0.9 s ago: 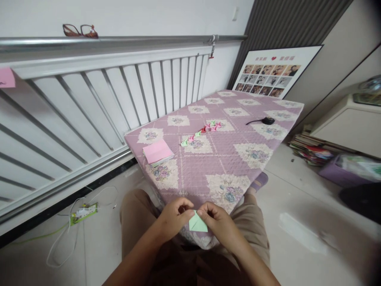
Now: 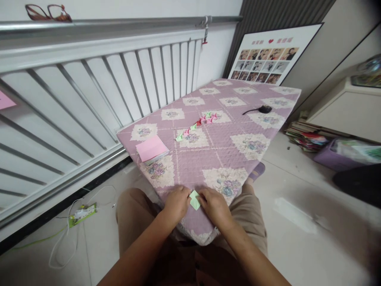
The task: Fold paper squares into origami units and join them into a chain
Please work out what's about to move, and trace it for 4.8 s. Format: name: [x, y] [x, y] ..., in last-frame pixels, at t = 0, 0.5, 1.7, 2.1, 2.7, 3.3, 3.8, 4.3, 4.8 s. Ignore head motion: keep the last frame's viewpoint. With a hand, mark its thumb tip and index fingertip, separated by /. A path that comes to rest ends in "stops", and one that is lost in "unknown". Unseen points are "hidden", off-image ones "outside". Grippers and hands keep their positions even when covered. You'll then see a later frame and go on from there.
left hand: [189, 198]/[190, 196] [189, 198]/[190, 198] [189, 216]/[195, 207] [191, 210]/[193, 207] [192, 204]/[190, 195] [192, 204]/[191, 194] [191, 200]/[191, 201] [189, 209]/[189, 211] [187, 205]/[185, 208]
right hand: [200, 196]/[199, 196] [200, 198]/[200, 198] [200, 211]/[193, 204] [202, 205]/[203, 205] [200, 202]/[200, 198] [200, 202]/[199, 198] [199, 200]/[197, 201] [199, 209]/[196, 208] [198, 202]/[200, 206]

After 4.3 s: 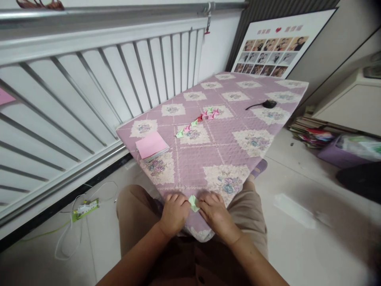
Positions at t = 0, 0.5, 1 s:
right hand: [199, 207]/[196, 206] [198, 200]/[201, 204] [198, 199]/[201, 202]

